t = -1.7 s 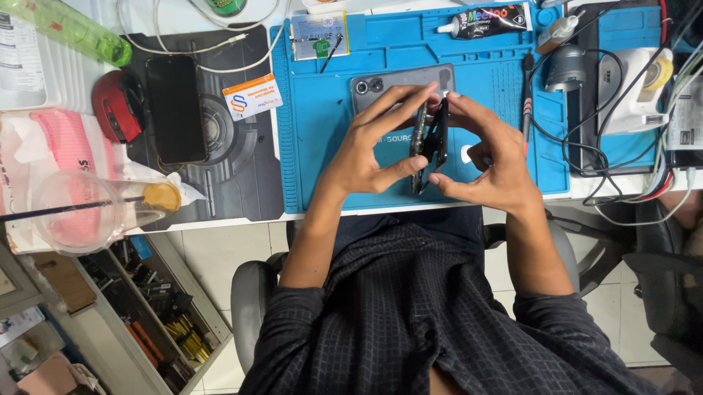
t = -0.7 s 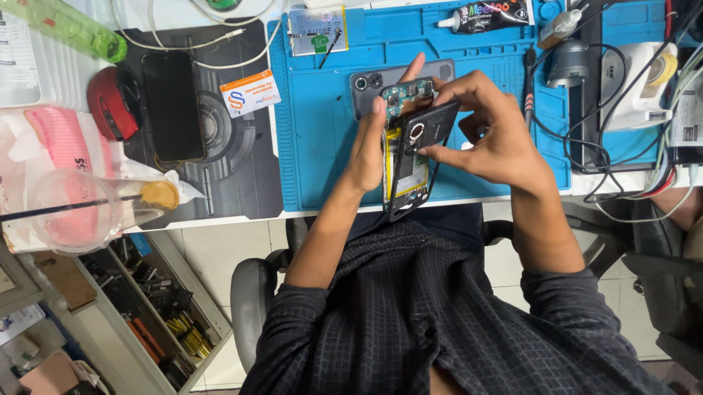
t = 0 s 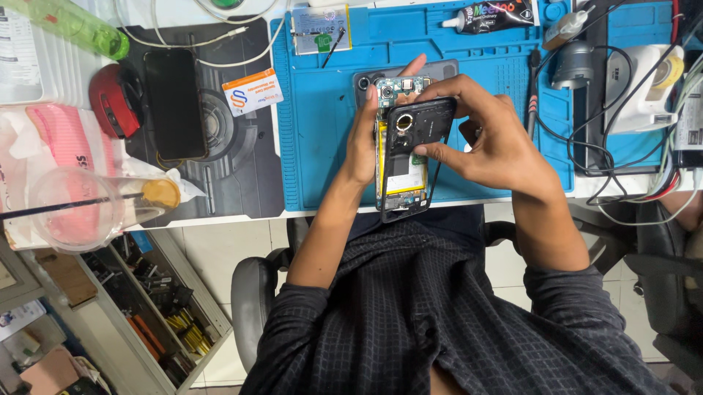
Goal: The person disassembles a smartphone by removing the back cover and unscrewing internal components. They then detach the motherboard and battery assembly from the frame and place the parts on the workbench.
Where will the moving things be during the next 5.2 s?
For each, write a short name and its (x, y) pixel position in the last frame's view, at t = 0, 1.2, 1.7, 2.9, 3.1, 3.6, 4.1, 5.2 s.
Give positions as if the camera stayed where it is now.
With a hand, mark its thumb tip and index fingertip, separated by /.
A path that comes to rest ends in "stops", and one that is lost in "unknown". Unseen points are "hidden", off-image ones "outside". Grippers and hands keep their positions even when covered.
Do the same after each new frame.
black phone midframe with camera rings: (415, 157) (424, 162) (429, 164) (420, 148) (411, 149) (403, 147) stops
left hand: (368, 87)/(419, 62) (365, 86)/(418, 62) (368, 83)/(421, 64) (363, 89)/(415, 72) (361, 84)/(389, 84) (369, 103)/(379, 105) (410, 146)/(406, 118) (408, 136)/(403, 114)
right hand: (417, 151)/(423, 100) (423, 158)/(425, 111) (427, 161)/(428, 120) (420, 141)/(429, 84) (414, 141)/(420, 77) (413, 132)/(417, 81) (411, 147)/(421, 72) (414, 150)/(431, 118)

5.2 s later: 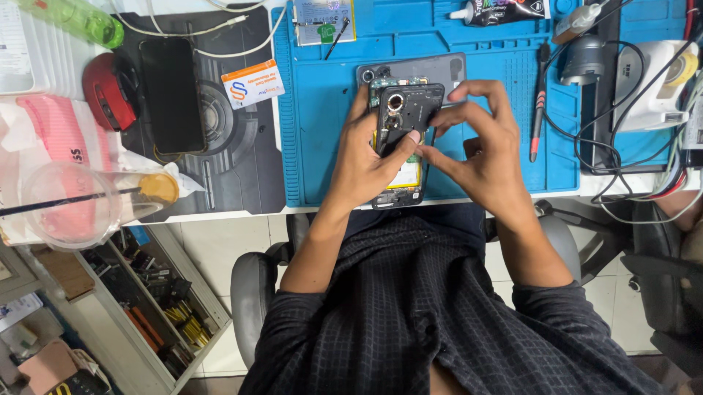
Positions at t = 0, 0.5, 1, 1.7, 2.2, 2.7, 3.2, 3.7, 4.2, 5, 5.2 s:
opened phone body with yellow-edged battery: (397, 143) (395, 139) (393, 139) (391, 140) (392, 139) (396, 134) (393, 130) (394, 130) (389, 124) (395, 124) (397, 125)
black phone midframe with camera rings: (404, 145) (403, 141) (399, 140) (393, 142) (394, 139) (399, 135) (399, 131) (398, 132) (395, 127) (404, 131) (403, 130)
strip of clear tape: hidden hidden hidden hidden hidden hidden (487, 79) (437, 62) (450, 66) (470, 71) (487, 65)
left hand: (414, 134)/(410, 111) (413, 128)/(410, 105) (407, 125)/(407, 103) (404, 123)/(404, 105) (400, 117)/(400, 103) (405, 123)/(407, 106) (407, 117)/(403, 96) (404, 117)/(398, 94) (400, 114)/(399, 98) (416, 126)/(412, 103) (418, 130)/(414, 105)
right hand: (420, 148)/(438, 116) (419, 154)/(427, 140) (420, 170)/(421, 158) (420, 183)/(425, 174) (429, 186)/(434, 180) (437, 148)/(472, 103) (415, 145)/(484, 93) (420, 144)/(439, 72) (412, 146)/(448, 85) (413, 136)/(477, 86) (417, 135)/(485, 83)

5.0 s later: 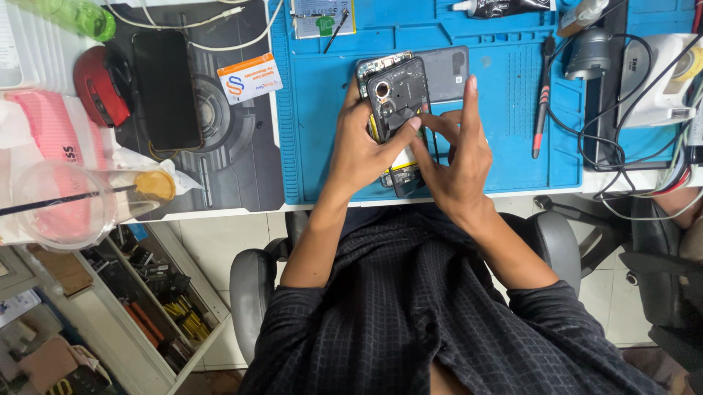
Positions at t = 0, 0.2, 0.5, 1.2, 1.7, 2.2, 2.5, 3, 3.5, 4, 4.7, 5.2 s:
opened phone body with yellow-edged battery: (394, 121) (396, 121) (396, 122) (395, 120) (399, 118) (400, 118) (401, 118) (394, 122) (393, 133) (393, 134) (382, 155) (377, 159)
black phone midframe with camera rings: (403, 127) (403, 126) (402, 128) (403, 127) (405, 127) (406, 129) (408, 126) (406, 126) (405, 135) (404, 129) (405, 141) (403, 144)
strip of clear tape: (472, 66) (489, 61) (482, 72) (479, 80) (481, 81) (462, 74) (464, 74) (463, 77) (462, 79) (462, 82) (433, 72) (423, 66)
left hand: (416, 123)/(412, 99) (418, 127)/(414, 100) (418, 125)/(418, 106) (416, 124)/(416, 108) (416, 127)/(417, 109) (416, 130)/(416, 114) (416, 128)/(419, 107) (416, 128)/(416, 119) (379, 108)/(403, 110) (359, 124)/(390, 114) (369, 159)/(343, 90) (374, 168)/(357, 94)
right hand: (412, 132)/(480, 82) (416, 132)/(488, 79) (416, 136)/(481, 87) (416, 137)/(471, 95) (416, 139)/(471, 97) (416, 142)/(466, 90) (421, 137)/(468, 88) (430, 153)/(450, 90) (443, 153)/(473, 82) (393, 183)/(462, 93) (406, 196)/(442, 77) (417, 194)/(428, 74)

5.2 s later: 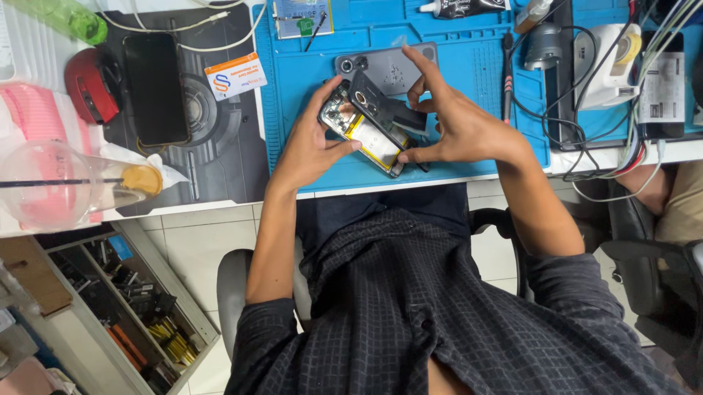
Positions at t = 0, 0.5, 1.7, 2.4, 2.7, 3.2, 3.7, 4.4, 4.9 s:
opened phone body with yellow-edged battery: (362, 131) (368, 139) (399, 145) stops
black phone midframe with camera rings: (387, 118) (415, 102) (392, 100) (397, 94) (396, 95) (360, 92) (356, 103) (368, 95) (376, 95)
small screwdriver with red cap: hidden hidden hidden hidden hidden (476, 115) (477, 114) (451, 137) hidden
strip of clear tape: (401, 42) (414, 18) (423, 23) (409, 40) (424, 34) (442, 75) (444, 76) (410, 104) hidden
left hand: (362, 147)/(342, 75) (362, 163)/(341, 94) (395, 115)/(375, 85) (409, 101)/(389, 50) (407, 102)/(388, 51) (362, 84)/(348, 74) (352, 99)/(340, 90) (350, 104)/(342, 73) (375, 106)/(349, 72)
right hand: (403, 167)/(406, 48) (431, 139)/(417, 24) (409, 145)/(429, 42) (425, 97)/(421, 37) (435, 87)/(434, 33) (444, 82)/(452, 74) (446, 83)/(455, 74) (418, 97)/(412, 96) (395, 138)/(400, 108)

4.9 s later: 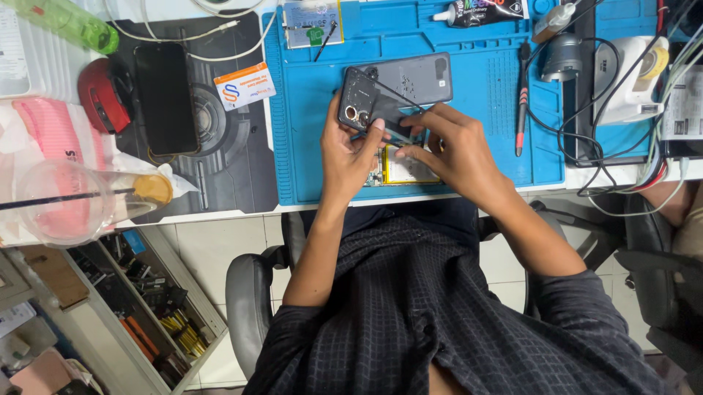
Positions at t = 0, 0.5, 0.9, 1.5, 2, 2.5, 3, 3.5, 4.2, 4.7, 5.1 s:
black phone midframe with camera rings: (382, 111) (382, 111) (383, 116) (381, 113) (378, 116) (379, 122) (377, 118) (374, 116) (367, 120) stops
strip of clear tape: hidden hidden hidden (418, 133) (414, 131) (412, 131) (401, 129) (397, 123) (376, 125) hidden hidden
left hand: (381, 122)/(356, 86) (397, 134)/(363, 83) (408, 145)/(341, 76) (405, 134)/(320, 85) (404, 133)/(328, 95) (401, 133)/(333, 93) (396, 127)/(377, 112) (394, 125)/(387, 114) (378, 130)/(370, 128) (363, 136)/(355, 132) (363, 139)/(357, 137)
right hand: (401, 155)/(406, 124) (420, 135)/(415, 128) (417, 128)/(412, 124) (412, 122)/(410, 125) (411, 120)/(412, 126) (412, 110)/(412, 112) (407, 126)/(403, 116) (403, 119)/(401, 110) (380, 125)/(378, 117) (374, 129)/(362, 119) (381, 126)/(372, 118)

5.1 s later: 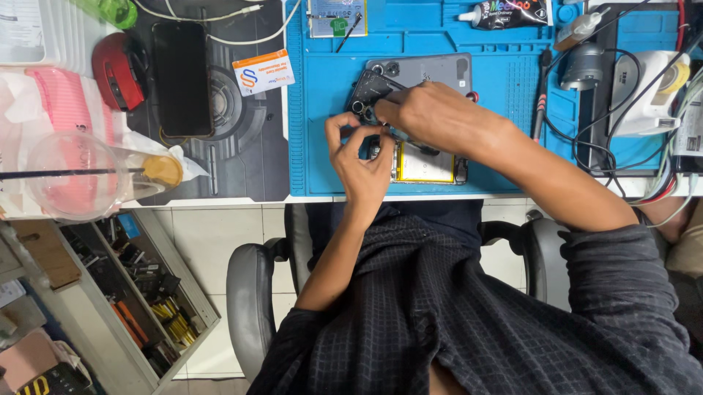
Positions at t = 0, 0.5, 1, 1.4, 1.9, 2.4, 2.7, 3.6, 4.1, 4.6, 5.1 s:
black phone midframe with camera rings: (393, 112) (397, 112) (397, 112) (398, 114) (408, 123) stops
small screwdriver with red cap: (471, 98) (468, 79) (467, 67) (468, 85) (471, 110) (473, 136) (468, 137) (494, 137) (519, 114) (505, 81) hidden
strip of clear tape: hidden hidden (376, 92) (376, 83) (392, 46) (421, 95) (439, 75) (476, 53) (440, 30) (419, 16) (414, 14)
left hand: (387, 133)/(380, 130) (384, 134)/(378, 133) (387, 134)/(378, 137) (386, 136)/(376, 138) (387, 150)/(378, 145) (422, 100)/(424, 68) (426, 84)/(437, 62) (493, 47)/(493, 34) (433, 1)/outside (418, 13)/(411, 9) (401, 18)/(413, 5)
right hand: (405, 122)/(397, 112) (404, 105)/(396, 95) (392, 82)/(391, 69) (382, 71)/(392, 61) (396, 30)/(394, 24) (429, 78)/(421, 73) (449, 75)/(447, 57) (486, 55)/(471, 54) (499, 32)/(516, 15) (503, 72)/(505, 64) (528, 56)/(526, 53)

